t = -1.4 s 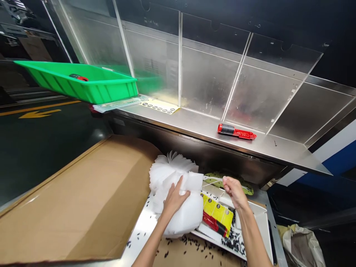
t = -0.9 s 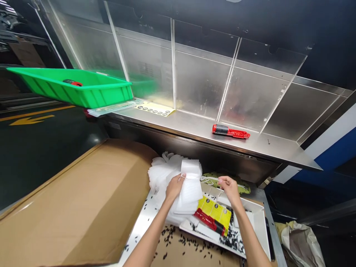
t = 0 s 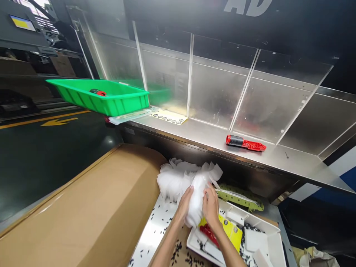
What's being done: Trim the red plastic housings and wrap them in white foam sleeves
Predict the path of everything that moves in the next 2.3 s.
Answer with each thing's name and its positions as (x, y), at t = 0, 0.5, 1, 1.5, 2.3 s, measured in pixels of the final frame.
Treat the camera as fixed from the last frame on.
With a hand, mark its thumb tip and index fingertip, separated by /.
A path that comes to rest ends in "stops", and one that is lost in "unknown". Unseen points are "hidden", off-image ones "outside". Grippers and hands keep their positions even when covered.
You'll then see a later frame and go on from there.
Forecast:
bundle of white foam sleeves: (199, 193) (199, 185) (204, 183) stops
red plastic housing with black grip: (209, 234) (209, 234) (222, 239) (238, 238) (267, 260)
single white foam sleeve: hidden (214, 176) (201, 192) (207, 204) (221, 210)
left hand: (193, 187)/(194, 186) (194, 178)/(191, 176) (195, 193)/(197, 191) (204, 202)/(206, 204) (222, 211)/(224, 211)
right hand: (206, 195)/(202, 193) (215, 176)/(217, 178) (237, 232)/(237, 227) (251, 257)/(249, 243) outside

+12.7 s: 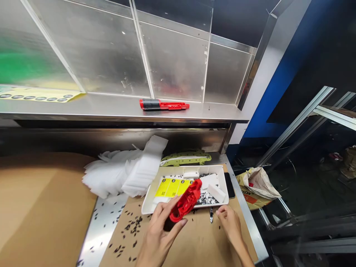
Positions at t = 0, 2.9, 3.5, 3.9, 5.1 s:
red plastic housing with black grip: (184, 205) (197, 238) (200, 238) (202, 240) (200, 243)
metal clippers: (211, 215) outside outside outside outside
left hand: (186, 215)/(181, 197) (192, 239)/(193, 215) (196, 239)/(194, 217) (196, 236)/(193, 220) (194, 238)/(196, 220)
right hand: (218, 211)/(217, 214) outside unknown

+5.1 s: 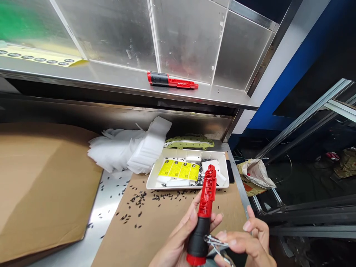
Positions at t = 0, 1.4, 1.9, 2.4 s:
metal clippers: (218, 246) hidden hidden (221, 236)

